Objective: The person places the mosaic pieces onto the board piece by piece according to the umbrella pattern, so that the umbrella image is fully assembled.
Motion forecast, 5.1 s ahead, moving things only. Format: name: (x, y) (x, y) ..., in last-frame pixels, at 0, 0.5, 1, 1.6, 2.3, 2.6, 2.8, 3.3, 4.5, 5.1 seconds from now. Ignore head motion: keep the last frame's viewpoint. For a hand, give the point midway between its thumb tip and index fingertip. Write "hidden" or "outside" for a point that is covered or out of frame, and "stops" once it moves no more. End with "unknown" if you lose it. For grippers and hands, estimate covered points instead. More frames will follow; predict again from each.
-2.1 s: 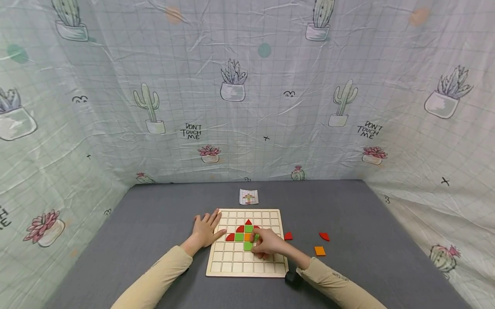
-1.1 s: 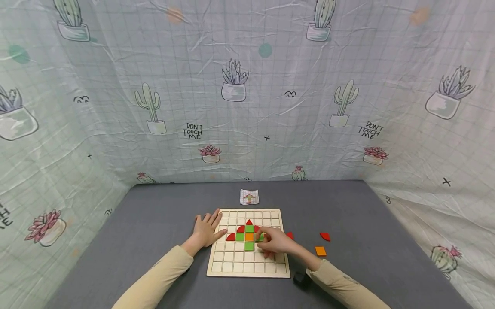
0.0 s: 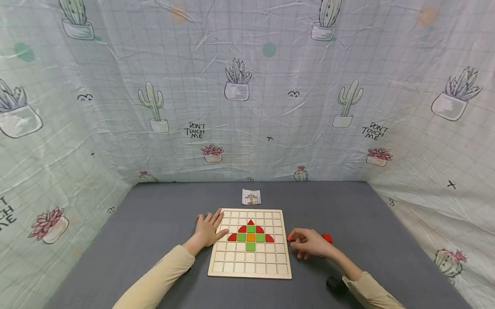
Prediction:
orange square mosaic tile: (322, 253) (322, 253) (322, 253) (322, 252) (319, 246) (318, 246) (318, 246) (314, 244) (289, 245) (274, 252)
right hand: (288, 246) (310, 247) (321, 250) (324, 255) (321, 250) (321, 250) (321, 250) (317, 248) (292, 250) (277, 257)

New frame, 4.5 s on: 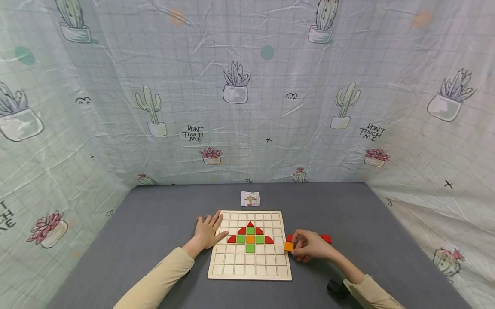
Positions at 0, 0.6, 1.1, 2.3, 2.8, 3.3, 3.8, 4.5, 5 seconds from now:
orange square mosaic tile: (288, 246) (274, 254) (259, 257) (250, 258) stops
right hand: (291, 251) (277, 259) (262, 261) (253, 261) (253, 261) (252, 260) (262, 253) (290, 244) (314, 243)

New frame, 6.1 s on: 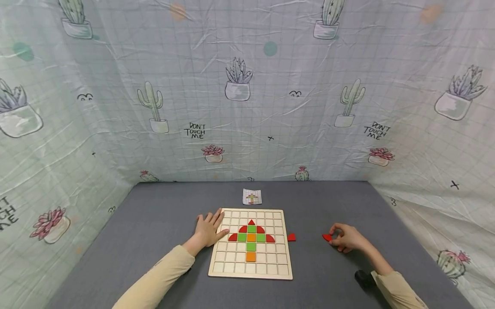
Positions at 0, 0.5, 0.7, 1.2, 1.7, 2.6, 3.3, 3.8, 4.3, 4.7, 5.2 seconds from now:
red quarter-circle mosaic tile: (327, 237) (323, 235) (323, 235) (323, 235) (322, 235) (300, 238) (276, 249) (262, 257) (253, 263) (251, 266) (250, 267)
right hand: (328, 241) (322, 238) (321, 239) (319, 239) (320, 238) (297, 241) (272, 253) (258, 262) (249, 268) stops

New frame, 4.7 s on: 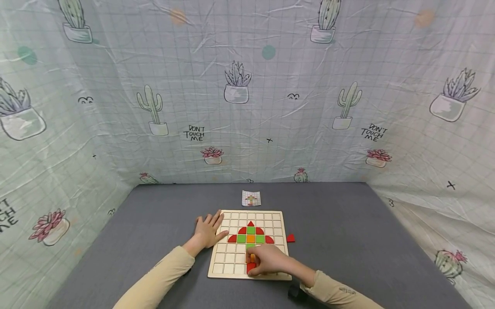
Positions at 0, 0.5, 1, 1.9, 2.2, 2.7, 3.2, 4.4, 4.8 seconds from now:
right hand: (247, 272) (249, 271) (253, 266) (291, 243) (294, 241) (291, 239) (293, 237) (293, 239) (288, 240)

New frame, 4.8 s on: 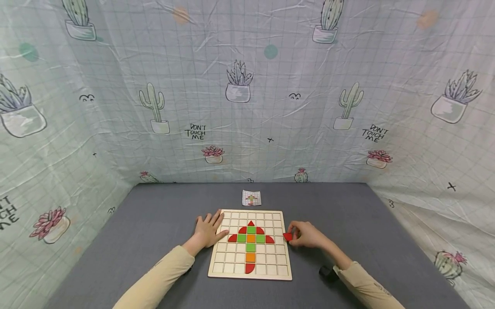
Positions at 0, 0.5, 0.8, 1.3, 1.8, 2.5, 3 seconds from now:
red quarter-circle mosaic tile: (288, 236) (271, 249) (261, 256) (247, 264) (241, 267) stops
right hand: (288, 240) (271, 254) (262, 261) (248, 269) (241, 271) stops

